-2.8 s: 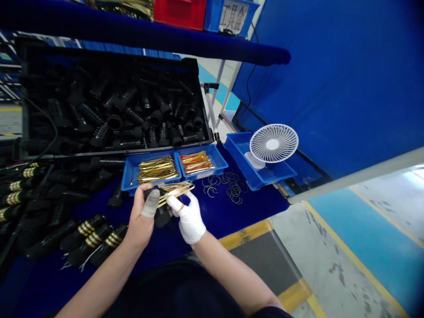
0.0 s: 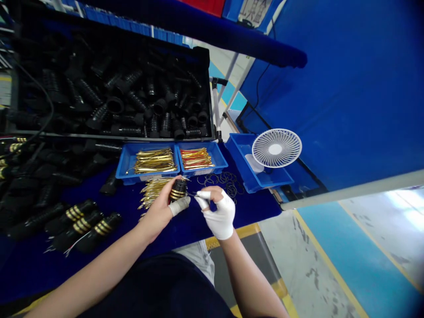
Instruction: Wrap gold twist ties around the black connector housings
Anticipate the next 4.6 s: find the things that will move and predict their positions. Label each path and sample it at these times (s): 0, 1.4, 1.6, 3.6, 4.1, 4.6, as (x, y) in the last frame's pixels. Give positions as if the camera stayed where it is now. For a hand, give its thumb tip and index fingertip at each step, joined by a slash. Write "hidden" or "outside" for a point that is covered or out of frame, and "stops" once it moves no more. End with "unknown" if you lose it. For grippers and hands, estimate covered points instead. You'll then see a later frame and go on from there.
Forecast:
black connector housing: (179, 190) (178, 193) (180, 193) (176, 191) (182, 202) (166, 222)
black rubber ring: (192, 194) (196, 190) (188, 196) (183, 194) hidden hidden
right hand: (200, 196)/(201, 195) (201, 192)/(198, 190) (196, 199)/(192, 196) (190, 201)/(185, 196) (174, 212)/(177, 193) (158, 231)/(156, 209)

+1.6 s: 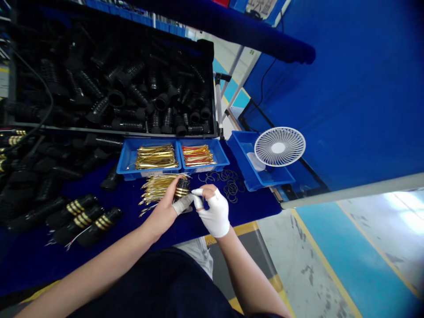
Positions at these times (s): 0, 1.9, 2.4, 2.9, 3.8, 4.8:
black connector housing: (182, 190) (178, 187) (183, 199) (167, 218) (116, 231) (116, 231)
black connector housing: (111, 178) (111, 178) (111, 178) (111, 178) (96, 178) (140, 209)
bunch of gold twist ties: (182, 191) (178, 188) hidden hidden (121, 226) (121, 226)
gold twist tie with white wire: hidden hidden hidden hidden (159, 179) (152, 205)
right hand: (198, 196)/(194, 193) (193, 198)/(188, 192) (177, 208)/(179, 190) (160, 227)/(159, 206) (168, 175)/(165, 174) (155, 207)/(157, 211)

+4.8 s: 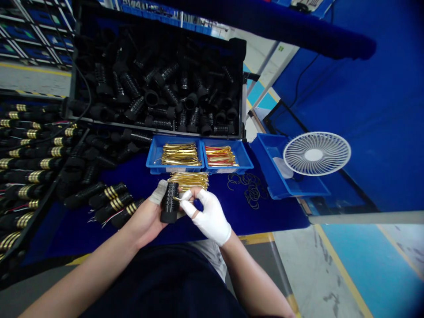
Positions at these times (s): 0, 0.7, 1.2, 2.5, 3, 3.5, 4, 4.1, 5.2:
black connector housing: (170, 202) (173, 199) (180, 216) (203, 222) (193, 217) (195, 213) (192, 210) (185, 212) (150, 187)
gold twist tie with white wire: (180, 200) (189, 208) (198, 213) (171, 251) (164, 240) (174, 240) (162, 216) (156, 208) (161, 188)
left hand: (168, 181)/(184, 187) (188, 201)/(182, 189) (180, 196)/(189, 201) (197, 212)/(198, 210) (195, 208)/(198, 208) (193, 209)/(192, 212) (184, 196)/(191, 200) (179, 194)/(186, 197) (142, 172)/(163, 176)
right hand: (183, 202)/(185, 207) (181, 207)/(188, 211) (202, 212)/(204, 193) (206, 208)/(208, 213) (205, 224)/(202, 229) (231, 209)/(213, 221) (193, 176)/(184, 173) (187, 165)/(177, 161) (166, 190)/(169, 194)

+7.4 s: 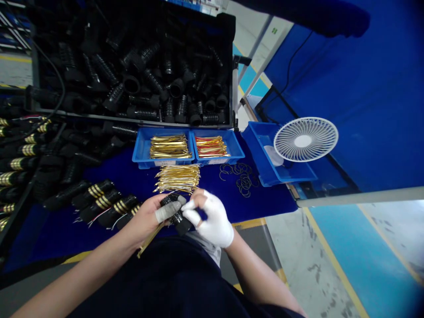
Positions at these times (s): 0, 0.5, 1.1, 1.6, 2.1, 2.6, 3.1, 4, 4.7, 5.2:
black connector housing: (178, 214) (177, 208) (178, 200) (155, 195) (150, 191) (161, 190) (156, 187) (153, 188) stops
gold twist tie with white wire: (150, 238) (158, 235) (148, 203) (160, 191) (158, 182) (172, 187) (167, 184) (164, 184) stops
gold twist tie with black wire: (152, 237) (166, 226) (147, 189) (160, 188) (159, 179) (172, 183) (167, 180) (164, 180) stops
gold twist tie with red wire: hidden hidden hidden (207, 141) (219, 129) (207, 168) (219, 170) (213, 177) (226, 165) (223, 173)
loose red wire: hidden hidden hidden hidden (211, 142) hidden hidden (206, 176) (211, 178) (214, 179)
left hand: (184, 207)/(186, 203) (185, 202)/(184, 196) (171, 188)/(177, 186) (150, 173)/(164, 179) (143, 175)/(157, 173) (157, 174)/(169, 175) (153, 171)/(165, 173) (149, 173)/(160, 173) stops
right hand: (183, 210)/(185, 213) (229, 194)/(212, 213) (210, 150)/(204, 147) (210, 142)/(208, 142) (227, 131)/(224, 130) (213, 164)/(211, 164) (220, 172)/(219, 172) (216, 176)/(214, 174) (226, 165)/(226, 162) (227, 172)/(222, 168)

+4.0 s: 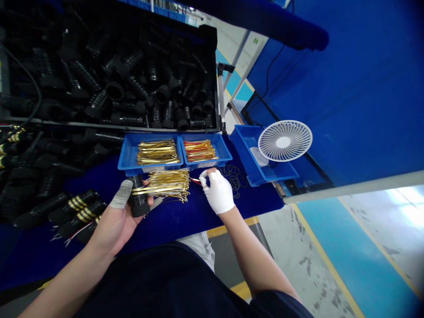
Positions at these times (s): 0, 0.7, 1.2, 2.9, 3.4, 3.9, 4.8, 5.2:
black connector housing: (138, 197) (139, 197) (136, 197) hidden hidden (158, 206) (166, 218) (164, 212)
gold twist tie with white wire: (150, 192) (151, 193) (148, 192) hidden hidden (173, 186) (134, 247) (145, 251)
gold twist tie with black wire: (150, 188) (151, 189) (148, 188) hidden hidden (172, 183) (133, 245) (149, 242)
gold twist tie with red wire: (201, 181) (212, 169) (210, 177) (171, 198) (175, 198) (179, 198) (140, 255) (144, 255)
loose red wire: (195, 180) (200, 182) (204, 183) stops
right hand: (204, 180)/(201, 178) (212, 168)/(212, 166) (214, 176)/(209, 172) (167, 203)/(170, 203) unknown

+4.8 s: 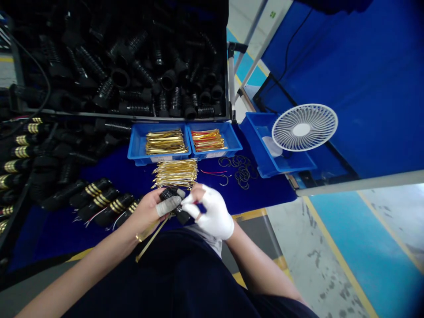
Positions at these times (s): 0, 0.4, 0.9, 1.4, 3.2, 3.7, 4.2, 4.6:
black connector housing: (176, 205) (174, 200) (177, 201) (179, 200) (177, 201) (177, 201) (159, 181) (169, 164)
gold twist tie with white wire: (147, 231) (157, 235) (165, 230) (166, 231) (161, 223) (161, 222) (147, 217) (186, 145)
gold twist tie with black wire: (146, 228) (161, 227) (163, 227) (166, 227) (159, 221) (159, 220) (145, 215) (184, 143)
gold twist tie with red wire: (152, 238) (156, 238) (167, 231) (165, 237) (163, 226) (163, 226) (154, 218) (192, 149)
left hand: (182, 201)/(183, 196) (180, 195)/(179, 190) (185, 200)/(182, 198) (185, 198)/(184, 194) (177, 189)/(180, 189) (176, 188)/(180, 188) (162, 170)/(167, 168) (178, 173)/(157, 150)
right hand: (182, 205)/(185, 209) (247, 182)/(226, 202) (221, 195)/(203, 209) (187, 216)/(189, 213) unknown

